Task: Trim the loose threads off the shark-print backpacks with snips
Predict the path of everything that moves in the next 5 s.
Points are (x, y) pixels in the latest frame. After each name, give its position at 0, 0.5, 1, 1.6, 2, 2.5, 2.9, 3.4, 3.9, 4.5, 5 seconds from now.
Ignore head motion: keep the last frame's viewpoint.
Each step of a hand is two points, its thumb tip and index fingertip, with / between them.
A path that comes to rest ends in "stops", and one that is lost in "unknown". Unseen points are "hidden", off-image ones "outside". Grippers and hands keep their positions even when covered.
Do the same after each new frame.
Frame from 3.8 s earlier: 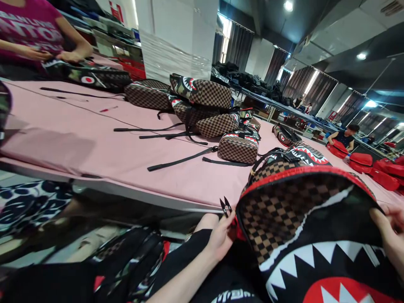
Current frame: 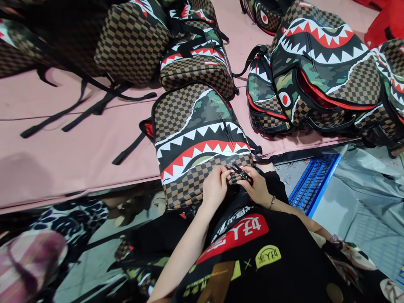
checkered camo shark-print backpack: (199, 146) (199, 145) (197, 140) (191, 141) (192, 140) (196, 141) stops
red-handled thread snips: (243, 174) (260, 179) (256, 177) (251, 174) (252, 174) (257, 182) (246, 186) (236, 189) (237, 186) (255, 166) (248, 166)
left hand: (227, 172)/(226, 176) (231, 183)/(235, 188) (247, 162)/(248, 164) (248, 162)/(250, 164) (247, 162)/(245, 165) (235, 146)/(234, 150) (224, 164)/(222, 175) (225, 168)/(226, 174) (220, 168)/(222, 173) (225, 189)/(227, 193) (224, 186)/(226, 192)
right hand: (242, 179)/(243, 169) (257, 172)/(256, 169) unknown

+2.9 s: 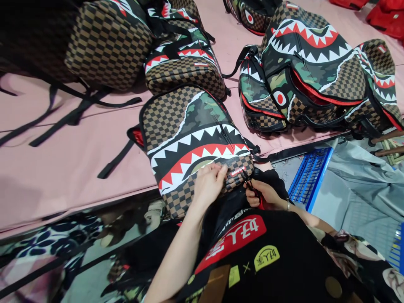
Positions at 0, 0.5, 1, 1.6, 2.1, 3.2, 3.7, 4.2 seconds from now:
red-handled thread snips: (251, 187) (241, 191) (240, 188) (255, 166) (249, 167) (245, 168) (244, 168) (242, 167)
left hand: (225, 168)/(224, 179) (226, 172)/(227, 177) (222, 172)/(224, 178) (231, 192)/(234, 196) (229, 189)/(232, 195) (224, 188)/(227, 192) unknown
right hand: (250, 180)/(246, 188) (240, 186)/(237, 195) (239, 184)/(236, 188) (262, 167)/(258, 164) (257, 166)/(254, 163) (250, 166)/(249, 166) unknown

